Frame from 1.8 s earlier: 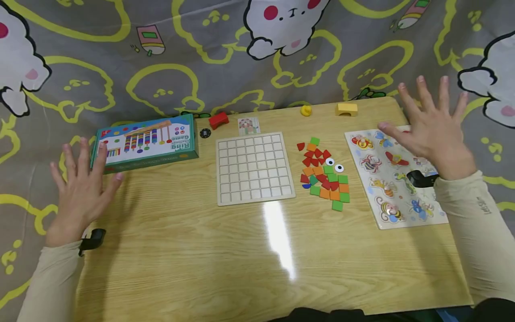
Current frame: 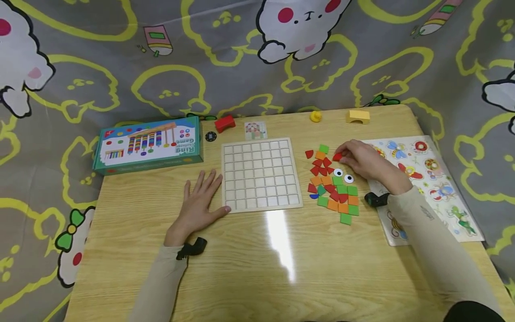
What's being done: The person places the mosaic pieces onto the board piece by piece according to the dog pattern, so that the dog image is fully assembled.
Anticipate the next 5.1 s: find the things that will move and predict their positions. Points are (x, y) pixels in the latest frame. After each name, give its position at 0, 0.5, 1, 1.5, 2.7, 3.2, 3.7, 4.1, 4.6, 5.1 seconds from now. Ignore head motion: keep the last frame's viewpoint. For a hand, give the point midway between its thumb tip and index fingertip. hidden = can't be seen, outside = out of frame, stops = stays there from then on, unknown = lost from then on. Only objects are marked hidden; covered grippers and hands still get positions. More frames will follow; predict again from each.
red quarter-circle tile: (337, 157) (293, 142) (240, 145) (236, 148) stops
orange square tile: (320, 156) (320, 156) (320, 156) (320, 156) (320, 155) (319, 148) (269, 135) (249, 144) (246, 148) (246, 148)
right hand: (345, 156) (302, 142) (249, 144) (245, 149) (328, 156) (326, 146) (277, 136) (256, 146) (255, 149) (270, 142)

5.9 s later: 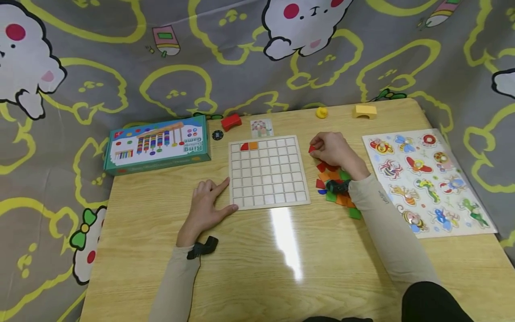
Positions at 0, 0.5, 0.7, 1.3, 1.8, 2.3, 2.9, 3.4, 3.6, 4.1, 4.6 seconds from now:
red quarter-circle tile: (312, 149) (305, 137) (287, 135) (263, 142) stops
red quarter-circle tile: (325, 159) (325, 159) (325, 159) (325, 159) (325, 159) (325, 159) (325, 159) (325, 158) (323, 156) (294, 141) (244, 147)
right hand: (319, 149) (312, 138) (294, 135) (269, 144) (270, 145) (287, 140) (335, 159) (334, 159) (332, 157) (303, 140) (254, 146)

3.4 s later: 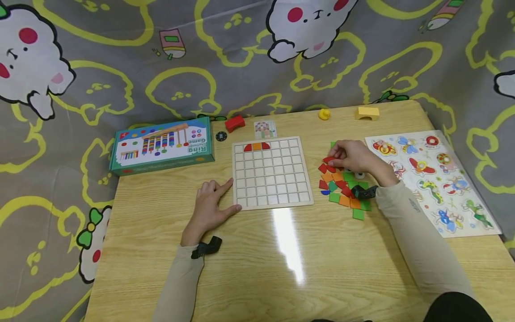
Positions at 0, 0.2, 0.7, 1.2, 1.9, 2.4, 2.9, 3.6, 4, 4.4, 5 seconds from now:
red quarter-circle tile: (327, 159) (326, 157) (297, 142) (248, 148) (239, 156) stops
green square tile: (333, 144) (333, 144) (333, 144) (333, 144) (333, 144) (333, 144) (335, 144) (307, 137) (256, 152) (241, 163) (241, 165)
right hand: (337, 160) (335, 158) (306, 141) (257, 147) (248, 154) (270, 146) (340, 141) (313, 137) (264, 153) (248, 166) (249, 165)

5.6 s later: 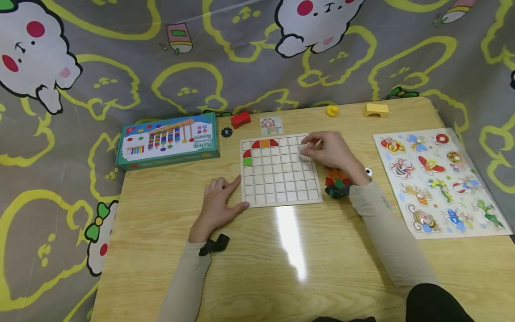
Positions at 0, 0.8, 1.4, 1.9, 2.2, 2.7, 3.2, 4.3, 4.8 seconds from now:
red quarter-circle tile: (324, 163) (318, 159) (250, 166) (246, 169) stops
round white eye tile: (356, 166) (356, 166) (356, 166) (356, 166) (356, 166) (356, 166) (356, 165) (285, 144) (259, 149)
right hand: (308, 149) (329, 161) (260, 164) (255, 169) (256, 168) (340, 151) (363, 165) (294, 144) (266, 149)

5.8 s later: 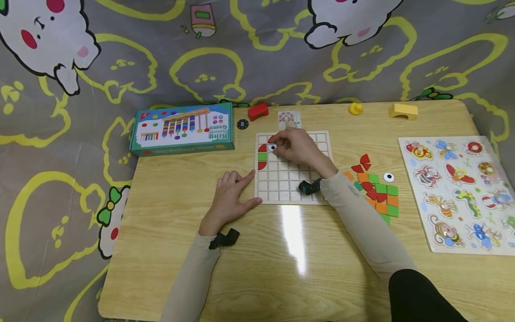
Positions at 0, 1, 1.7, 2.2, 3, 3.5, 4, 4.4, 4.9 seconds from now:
round white eye tile: (389, 177) (389, 175) (383, 165) (343, 142) (293, 145) stops
right hand: (284, 145) (397, 176) (388, 166) (348, 142) (301, 144) (301, 147) (352, 144) (379, 167) (373, 165)

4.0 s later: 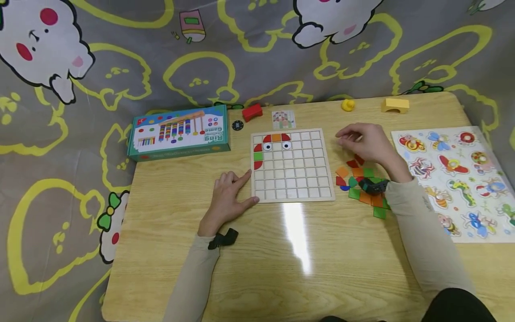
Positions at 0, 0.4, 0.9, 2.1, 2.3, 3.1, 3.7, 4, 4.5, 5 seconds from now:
red triangle tile: (362, 161) (363, 161) (359, 158) (293, 142) (286, 143) (277, 147) stops
right hand: (345, 140) (372, 162) (366, 160) (302, 140) (293, 142) (283, 148) (288, 147) (324, 144) (353, 164) (354, 166)

